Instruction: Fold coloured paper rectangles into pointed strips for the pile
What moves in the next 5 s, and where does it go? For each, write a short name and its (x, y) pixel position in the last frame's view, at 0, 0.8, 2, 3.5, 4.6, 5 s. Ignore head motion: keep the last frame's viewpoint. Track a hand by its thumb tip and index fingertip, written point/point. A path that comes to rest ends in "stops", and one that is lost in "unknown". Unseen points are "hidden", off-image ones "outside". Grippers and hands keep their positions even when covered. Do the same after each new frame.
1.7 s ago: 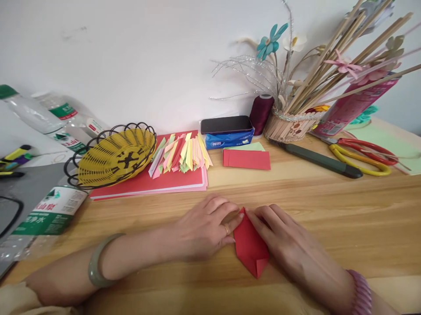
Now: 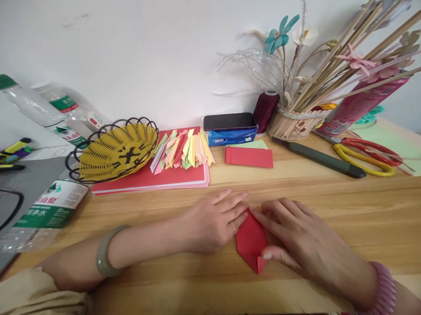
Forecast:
red paper folded into a pointed strip: (251, 242) (256, 211) (255, 206) (254, 206) (256, 209) (259, 208)
left hand: (238, 229)/(247, 215) (239, 217)/(239, 214) (240, 211)/(242, 216) (240, 208)/(239, 212) (233, 222)/(243, 217) (236, 212)/(242, 208)
right hand: (258, 258)/(253, 221) (287, 226)/(275, 214) (281, 213)/(273, 219) (273, 204)/(277, 212) (302, 243)/(274, 220) (306, 253)/(275, 226)

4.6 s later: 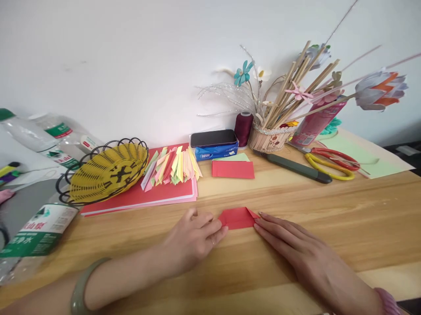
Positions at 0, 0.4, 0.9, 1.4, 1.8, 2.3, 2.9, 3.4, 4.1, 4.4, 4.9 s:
red paper folded into a pointed strip: (237, 218) (239, 217) (237, 235) (236, 238) (237, 234) (233, 232) (237, 231) (237, 230) (236, 229) (235, 228) (235, 225)
left hand: (217, 232)/(227, 227) (219, 223)/(226, 219) (232, 224)/(238, 218) (238, 222)/(238, 225) (225, 233)/(229, 230) (221, 233)/(228, 224) (223, 228)/(220, 229) (224, 235)/(224, 240) (225, 234)/(226, 239) (228, 237)/(223, 240) (226, 228)/(225, 236)
right hand: (279, 247)/(254, 227) (280, 256)/(252, 233) (260, 236)/(244, 228) (258, 237)/(241, 225) (262, 237)/(245, 225) (258, 238)/(246, 229) (260, 235)/(249, 230) (253, 235)/(242, 228) (255, 226)/(253, 234) (253, 225)/(253, 231) (250, 221)/(253, 230)

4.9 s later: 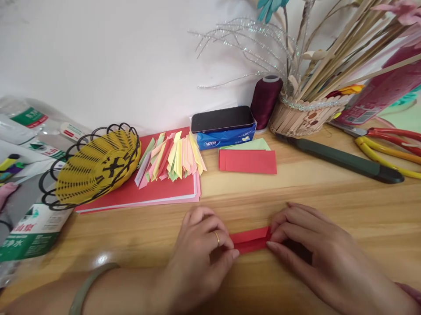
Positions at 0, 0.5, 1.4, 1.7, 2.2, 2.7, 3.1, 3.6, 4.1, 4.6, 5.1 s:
red paper folded into a pointed strip: (249, 241) (251, 238) (250, 239) (249, 239) (252, 241) (251, 242) (244, 244) (252, 241) (249, 234) (249, 232) (253, 234)
left hand: (237, 245)/(235, 255) (235, 241)/(233, 251) (228, 263)/(245, 249) (224, 263)/(241, 247) (223, 263)/(238, 247) (227, 258)/(240, 247) (218, 253)/(221, 253) (241, 246)/(236, 250) (235, 225)/(229, 228) (218, 225)/(238, 223) (247, 245)/(245, 238)
right hand: (271, 239)/(274, 249) (268, 235)/(280, 248) (293, 277)/(253, 245) (292, 268)/(252, 243) (307, 282)/(268, 245) (300, 283)/(260, 248) (282, 269)/(256, 252) (275, 255)/(263, 249) (260, 228)/(267, 238) (273, 225)/(278, 231) (259, 228)/(263, 234)

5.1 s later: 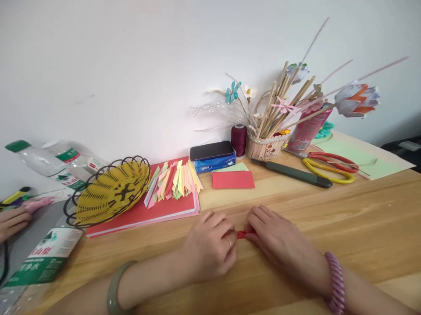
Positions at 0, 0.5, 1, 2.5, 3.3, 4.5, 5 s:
red paper folded into a pointed strip: (241, 234) (238, 232) (232, 224) (229, 215) (252, 252) (263, 243) (256, 265)
left hand: (237, 241)/(236, 239) (235, 233)/(232, 230) (227, 226)/(224, 232) (215, 218)/(210, 245) (243, 249)/(243, 266) (250, 239)/(236, 269) (240, 262)/(243, 268)
right hand: (246, 230)/(249, 234) (249, 225)/(245, 230) (240, 224)/(237, 235) (304, 224)/(293, 225) (258, 254)/(257, 277) unknown

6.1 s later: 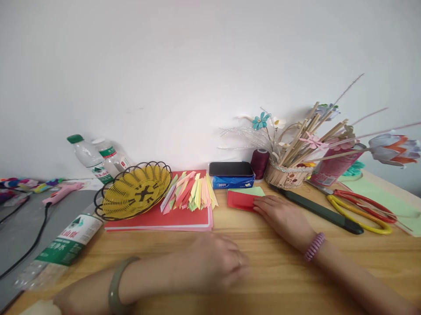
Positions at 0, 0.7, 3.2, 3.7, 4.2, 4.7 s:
stack of red paper rectangles: (249, 201) (250, 209) (264, 225) stops
left hand: (248, 268)/(242, 271) (237, 213)/(241, 193) unknown

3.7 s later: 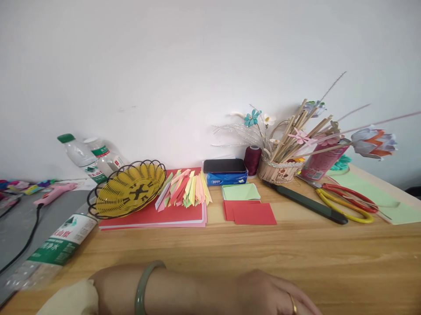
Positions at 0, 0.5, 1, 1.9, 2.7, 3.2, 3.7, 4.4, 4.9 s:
stack of green and white paper rectangles: (241, 192) (241, 192) (244, 193) (245, 179) (243, 187) (231, 189) (220, 186) (229, 187) (231, 192)

